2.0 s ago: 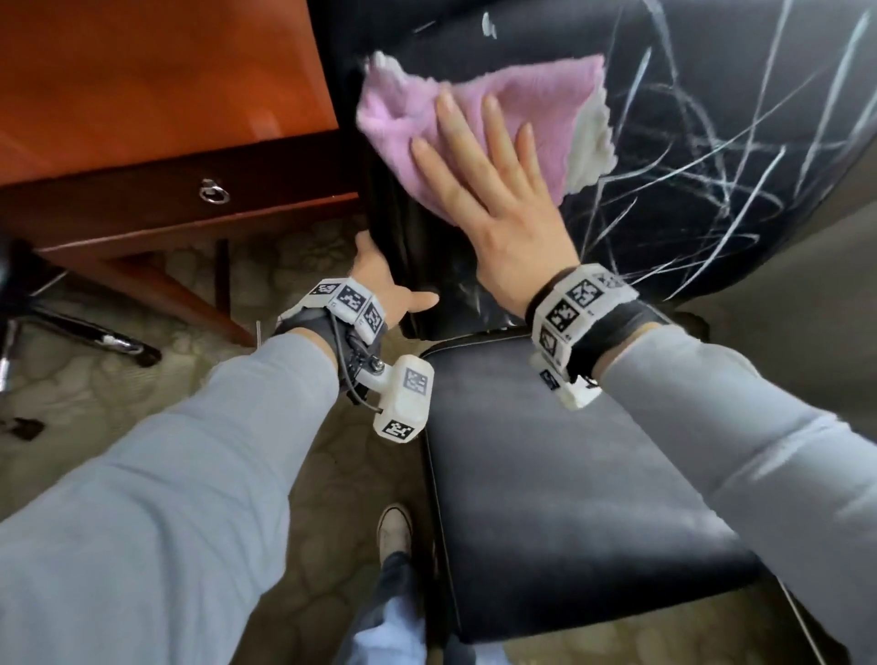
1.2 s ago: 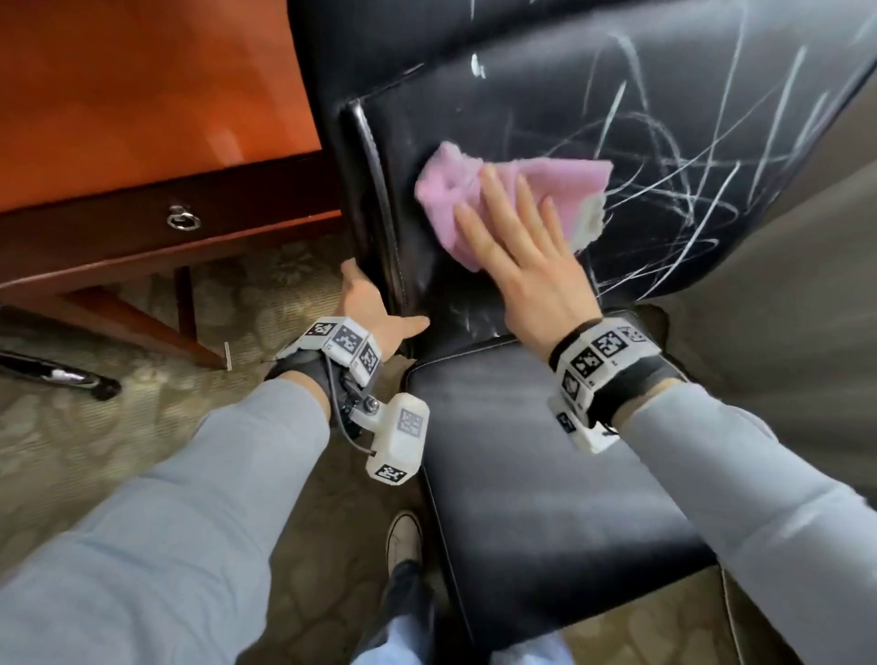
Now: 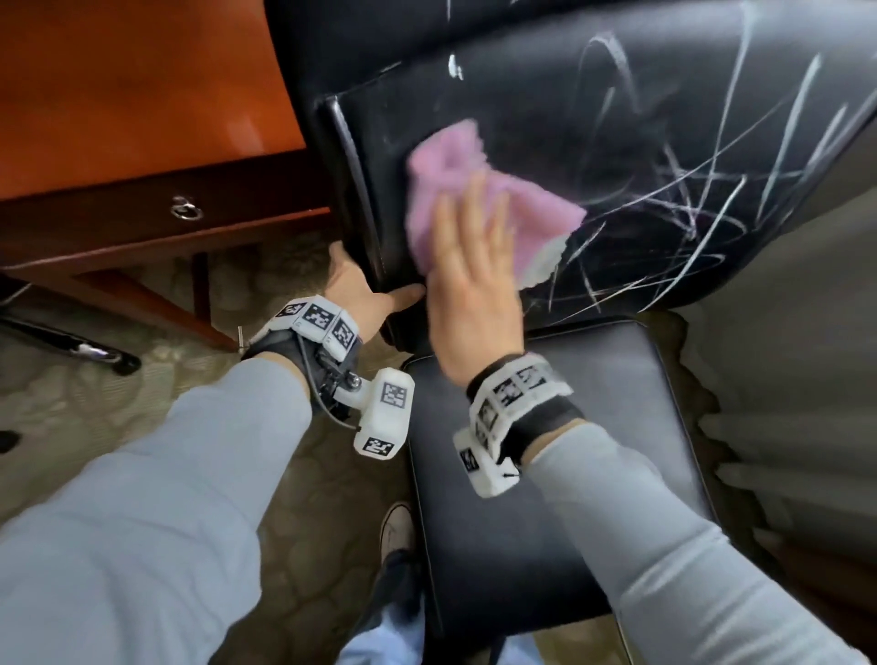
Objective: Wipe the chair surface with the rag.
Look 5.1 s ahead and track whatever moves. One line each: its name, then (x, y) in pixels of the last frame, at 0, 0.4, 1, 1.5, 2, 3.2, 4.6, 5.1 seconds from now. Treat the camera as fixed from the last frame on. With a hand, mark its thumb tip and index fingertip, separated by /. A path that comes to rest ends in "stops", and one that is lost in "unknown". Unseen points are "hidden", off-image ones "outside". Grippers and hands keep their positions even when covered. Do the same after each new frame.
pink cleaning rag: (486, 208) (583, 216) (508, 421) (472, 435) (499, 422) (628, 226) (477, 129) (551, 110)
left hand: (416, 291)/(352, 251) (417, 303)/(343, 275) (480, 427)/(501, 323) (475, 399)/(462, 418) (481, 418)/(464, 392) (388, 217)/(320, 244) (358, 139)/(320, 136) (329, 74)/(318, 98)
right hand: (457, 276)/(459, 194) (562, 312)/(589, 197) (513, 411)/(511, 409) (505, 452)/(482, 421) (516, 392)/(519, 410) (667, 235)/(677, 217) (453, 210)/(413, 106) (479, 195)/(484, 77)

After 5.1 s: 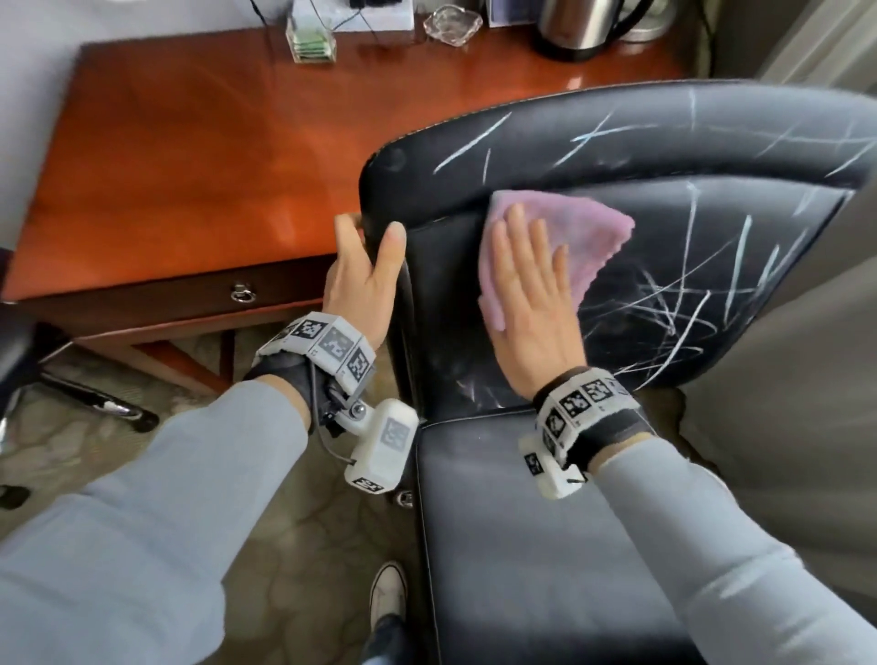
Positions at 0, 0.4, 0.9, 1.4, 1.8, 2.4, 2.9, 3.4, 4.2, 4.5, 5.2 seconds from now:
pink cleaning rag: (551, 250) (534, 173) (632, 168) (620, 131) (593, 125) (650, 111) (724, 139) (695, 156) (761, 137) (627, 142) outside
left hand: (391, 224)/(377, 232) (382, 206)/(354, 181) (386, 206)/(360, 182) (386, 214)/(353, 187) (389, 214)/(354, 188) (400, 211)/(369, 184) (495, 128)/(465, 115) (483, 133)/(460, 121) (483, 132)/(459, 119) (485, 132)/(461, 119) (650, 130)/(608, 94)
right hand: (496, 304)/(502, 228) (477, 248)/(478, 158) (545, 223)/(586, 137) (530, 216)/(553, 102) (517, 223)/(524, 104) (559, 175)/(589, 72) (615, 198)/(688, 100) (594, 211)/(665, 113) (666, 201)/(712, 114) (563, 215)/(584, 117) (797, 213)/(865, 139)

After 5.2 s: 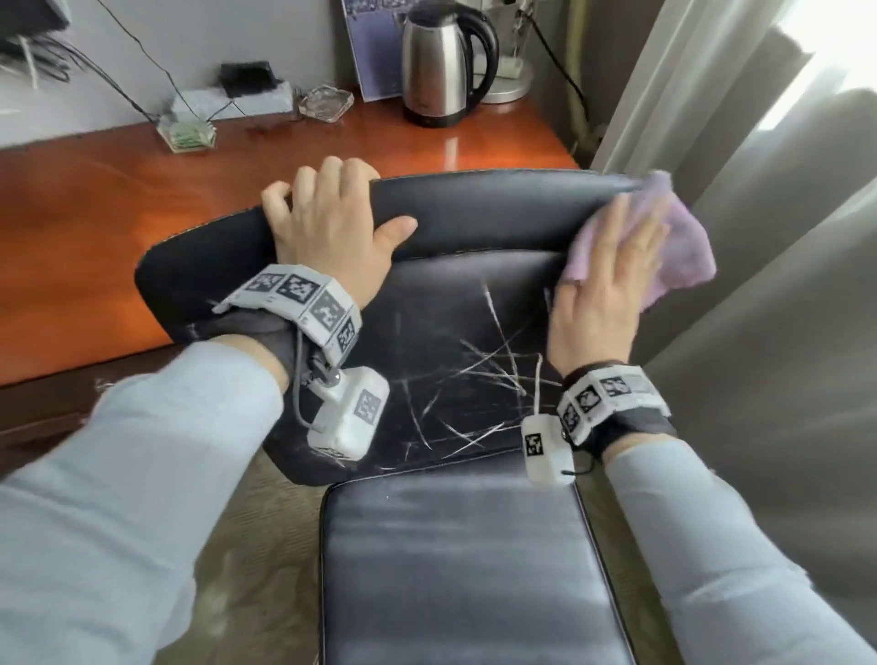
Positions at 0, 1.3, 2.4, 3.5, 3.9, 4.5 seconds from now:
pink cleaning rag: (641, 244) (575, 264) (344, 351) (368, 299) (398, 295) (519, 275)
left hand: (405, 216)/(364, 186) (397, 215)/(355, 189) (299, 282)/(254, 210) (285, 273)/(269, 198) (288, 268)/(279, 193) (286, 272)/(277, 197)
right hand: (568, 276)/(606, 206) (532, 312)/(545, 244) (311, 411)/(294, 337) (331, 333)/(313, 304) (366, 317)/(347, 284) (503, 305)/(504, 249)

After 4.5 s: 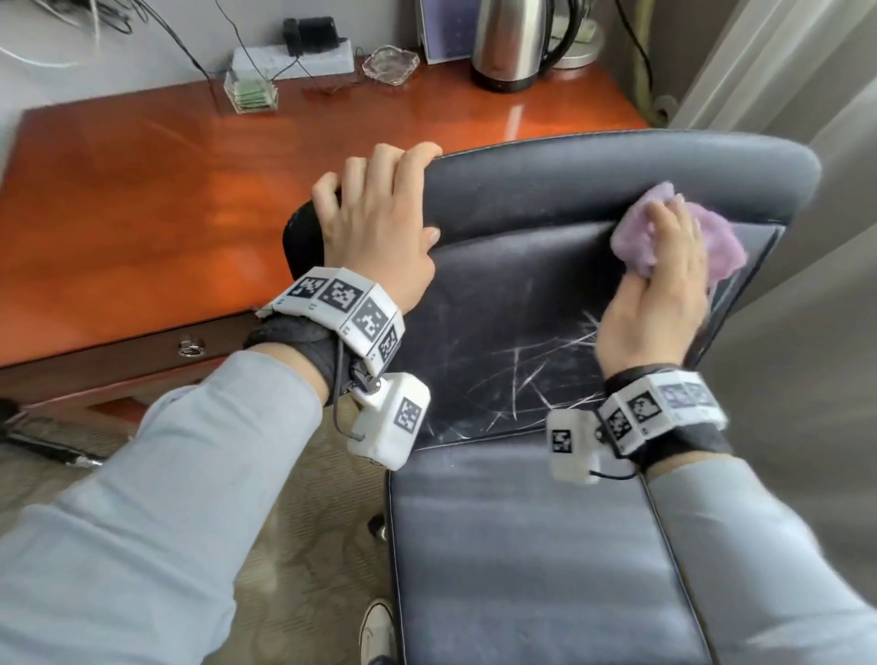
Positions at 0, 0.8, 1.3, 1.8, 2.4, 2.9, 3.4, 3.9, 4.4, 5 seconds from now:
pink cleaning rag: (674, 239) (477, 284) (462, 305) (476, 346) (510, 358) (496, 352) (522, 331) (519, 344) (584, 350) (662, 313)
left hand: (423, 231)/(427, 152) (422, 235)/(421, 154) (415, 237)/(416, 157) (469, 264)/(412, 162) (552, 257)/(507, 141) (554, 255)/(505, 144) (564, 254)/(518, 138) (563, 261)/(520, 140) (642, 255)/(611, 133) (649, 252)/(619, 134)
right hand: (651, 270)/(658, 212) (445, 337)/(437, 279) (429, 351)/(421, 291) (453, 398)/(444, 336) (503, 403)/(485, 348) (468, 404)/(462, 347) (489, 376)/(492, 319) (459, 380)/(470, 327) (546, 387)/(553, 333) (620, 353)/(641, 291)

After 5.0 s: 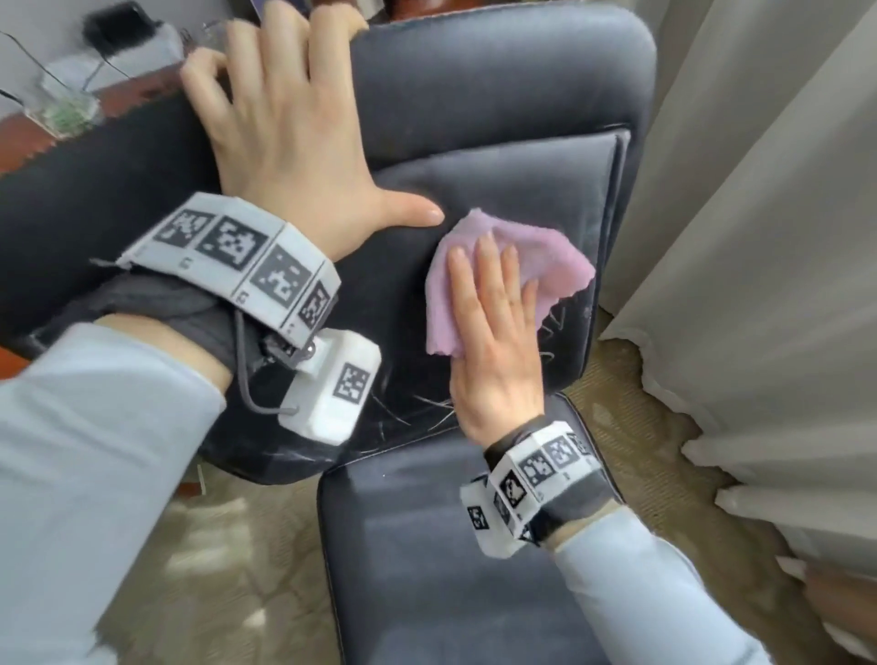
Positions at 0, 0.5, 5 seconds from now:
right hand: (472, 336)/(465, 256) (486, 347)/(483, 255) unknown

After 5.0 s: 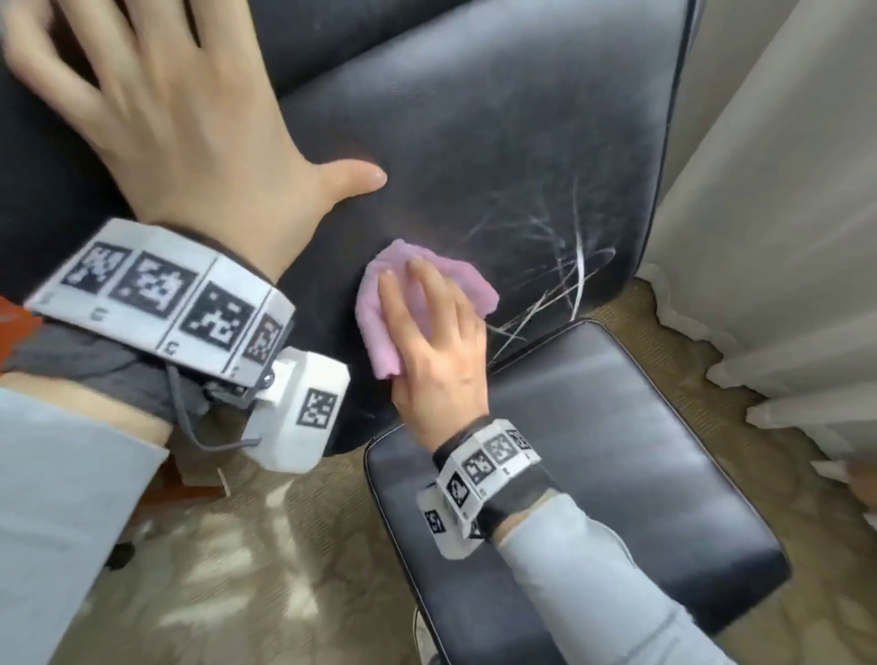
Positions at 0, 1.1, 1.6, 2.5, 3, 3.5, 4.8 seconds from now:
pink cleaning rag: hidden hidden hidden (335, 379) (324, 330) (293, 323) (415, 288)

